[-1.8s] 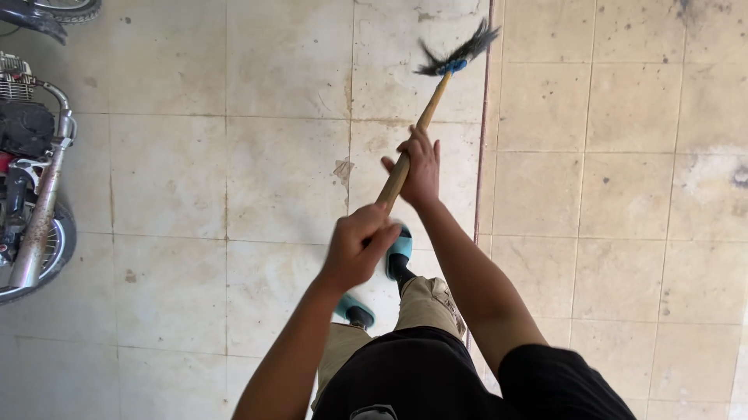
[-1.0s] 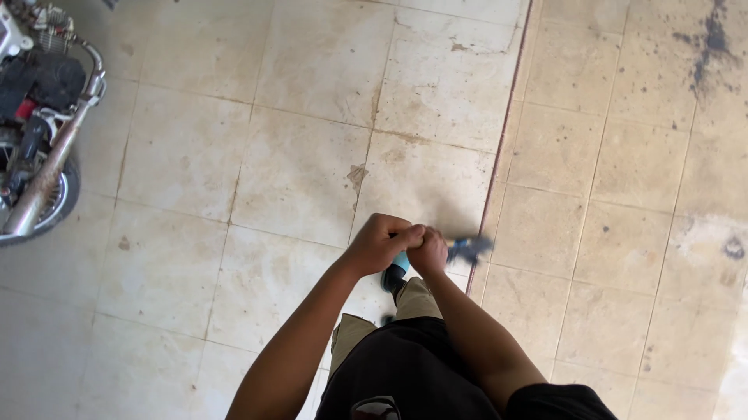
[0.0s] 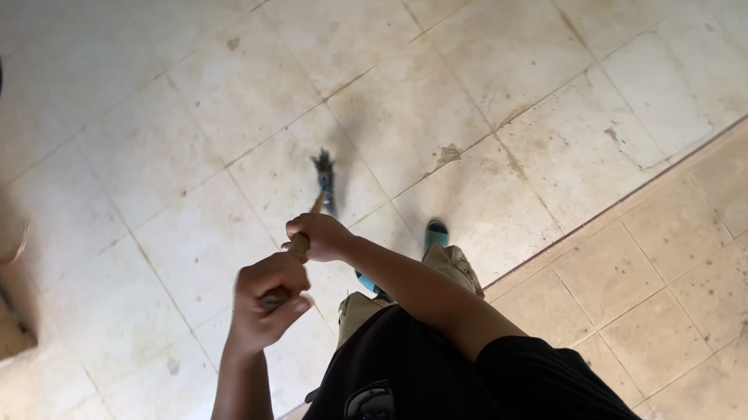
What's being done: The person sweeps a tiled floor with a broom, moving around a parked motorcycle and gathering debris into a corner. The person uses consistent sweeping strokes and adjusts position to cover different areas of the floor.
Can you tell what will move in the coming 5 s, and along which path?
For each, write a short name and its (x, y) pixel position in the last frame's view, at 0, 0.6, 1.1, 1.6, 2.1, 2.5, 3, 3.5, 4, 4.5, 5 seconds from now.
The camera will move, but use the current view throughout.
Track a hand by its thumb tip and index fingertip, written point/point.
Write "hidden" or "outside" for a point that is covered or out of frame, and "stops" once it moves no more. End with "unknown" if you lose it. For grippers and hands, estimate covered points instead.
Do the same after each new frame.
wooden-handled broom with black bristles: (317, 208) (511, 177) (517, 187) (482, 172) (598, 144) (496, 101) (507, 57) (541, 23) outside outside outside
left hand: (308, 294)/(298, 300) (533, 232)/(532, 236) (453, 249)/(441, 251) (502, 227)/(482, 237) (553, 180)/(530, 193) (499, 155)/(468, 179) (506, 78)/(480, 97) (490, 15)/(465, 44) outside outside outside
right hand: (285, 248)/(303, 243) (484, 224)/(478, 213) (462, 226)/(451, 227) (449, 217)/(437, 209) (540, 187)/(532, 183) (453, 164)/(441, 158) (469, 109)/(472, 110) (482, 78)/(480, 76) (372, 18)/(381, 20) (511, 8)/(518, 6) outside

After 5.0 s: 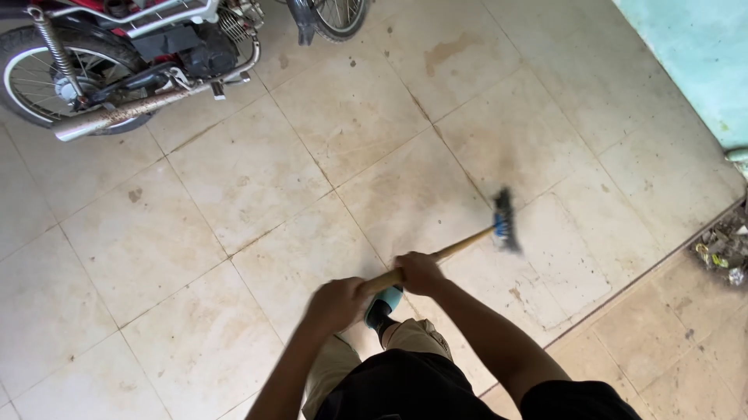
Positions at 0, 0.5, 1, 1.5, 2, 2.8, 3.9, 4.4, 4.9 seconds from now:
wooden-handled broom with black bristles: (444, 253) (274, 211) (389, 176) (389, 143) (281, 44) (532, 48) outside outside outside
left hand: (373, 284)/(365, 289) (262, 286)/(256, 249) (344, 201)/(348, 197) (313, 148)/(314, 159) (268, 54)/(266, 72) (509, 25)/(499, 31) outside outside outside
right hand: (400, 277)/(399, 270) (252, 259)/(265, 253) (363, 209)/(365, 206) (352, 171)/(355, 171) (276, 89)/(274, 92) (487, 85)/(484, 84) outside (480, 2)/(478, 2) outside

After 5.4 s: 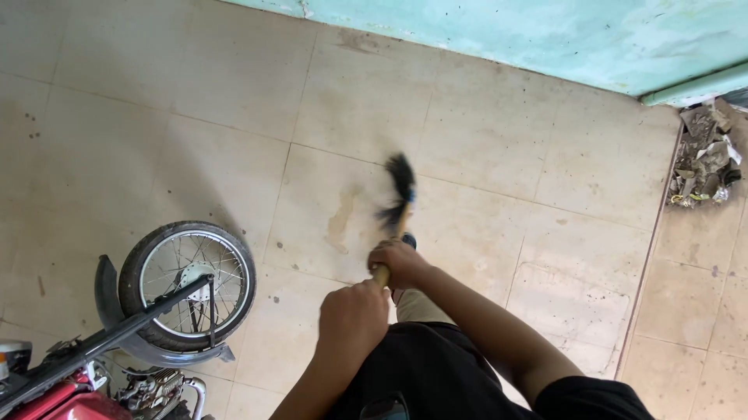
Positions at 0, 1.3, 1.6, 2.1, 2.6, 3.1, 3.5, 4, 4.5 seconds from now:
wooden-handled broom with black bristles: (396, 236) (332, 61) (396, 45) (339, 12) outside (505, 45) outside (585, 22) (719, 69)
left hand: (388, 292)/(370, 298) (318, 89)/(304, 98) (353, 68)/(343, 75) outside/(223, 11) outside/(278, 2) (424, 6)/(412, 33) outside outside/(542, 6) outside
right hand: (379, 276)/(372, 272) (314, 105)/(304, 98) (371, 99)/(365, 90) (293, 62)/(286, 52) (296, 23)/(297, 19) (433, 86)/(431, 78) outside (512, 50)/(519, 49) (614, 62)/(625, 56)

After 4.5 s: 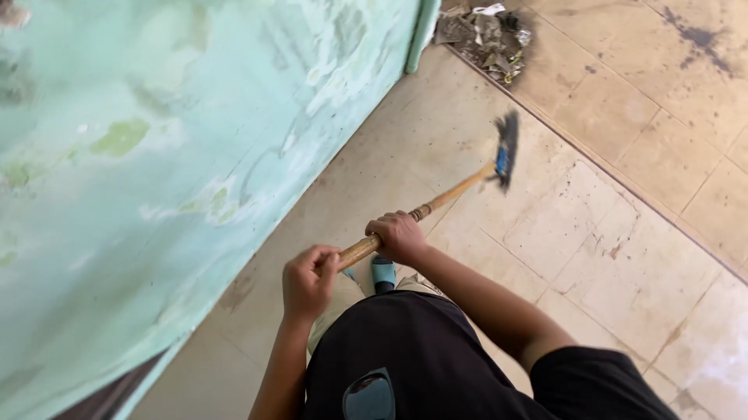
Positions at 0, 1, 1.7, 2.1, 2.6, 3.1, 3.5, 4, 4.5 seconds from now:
wooden-handled broom with black bristles: (425, 210) (440, 93) (422, 128) (424, 51) (443, 86) (429, 150) (471, 72) (534, 229) (576, 203)
left hand: (335, 255)/(342, 252) (408, 40)/(416, 61) (402, 2)/(404, 40) outside/(376, 20) (403, 20)/(377, 44) (420, 78)/(394, 83) (447, 103)/(418, 102) (543, 145)/(509, 145) (576, 149)/(569, 161)
right hand: (374, 243)/(374, 236) (392, 93)/(393, 89) (386, 112)/(391, 106) (375, 56)/(381, 43) (390, 80)/(396, 84) (392, 133)/(397, 129) (428, 86)/(436, 84) (484, 200)/(493, 193) (518, 178)/(520, 176)

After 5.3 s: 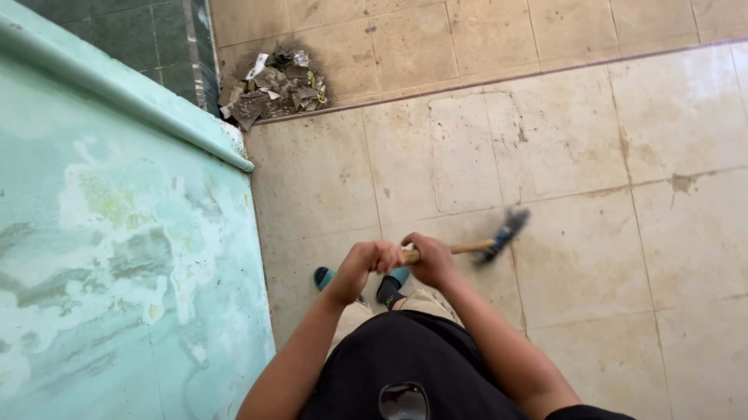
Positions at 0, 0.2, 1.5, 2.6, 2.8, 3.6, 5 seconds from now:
wooden-handled broom with black bristles: (453, 249) (475, 265) (315, 213) (226, 186) (205, 162) (183, 271) (252, 198)
left hand: (381, 239)/(380, 275) (391, 230)/(396, 261) (237, 196)/(227, 220) (106, 173)/(113, 200) (118, 182)/(125, 210) (147, 303)/(178, 319) (251, 243)/(255, 232)
right hand: (407, 260)/(404, 246) (424, 264)/(425, 247) (295, 228)/(288, 218) (205, 201)/(207, 199) (186, 189)/(188, 188) (228, 308)/(214, 315) (287, 243)/(280, 241)

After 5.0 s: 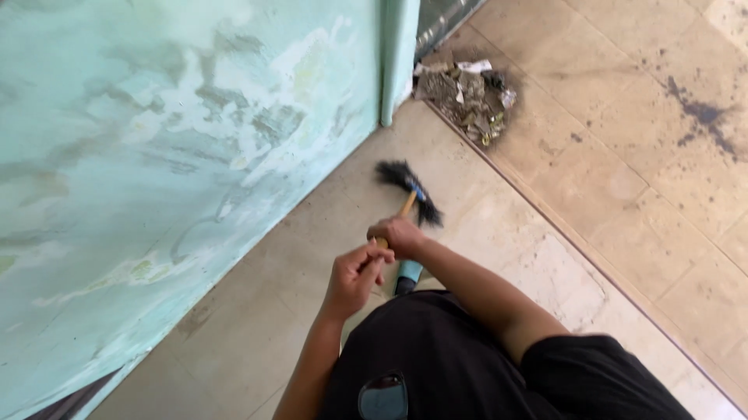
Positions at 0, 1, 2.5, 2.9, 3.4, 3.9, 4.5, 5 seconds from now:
wooden-handled broom with black bristles: (403, 212) (468, 364) outside (640, 348) outside (585, 361) (621, 352) outside
left hand: (379, 261)/(391, 257) (378, 365)/(369, 379) outside outside outside (598, 384)/(558, 399) outside (688, 413)/outside
right hand: (376, 251)/(375, 245) (410, 328)/(418, 331) (577, 405)/(583, 402) (552, 336)/(564, 336) (570, 400)/(580, 403) (503, 333)/(507, 325) (531, 324)/(536, 323) (609, 417)/(611, 407)

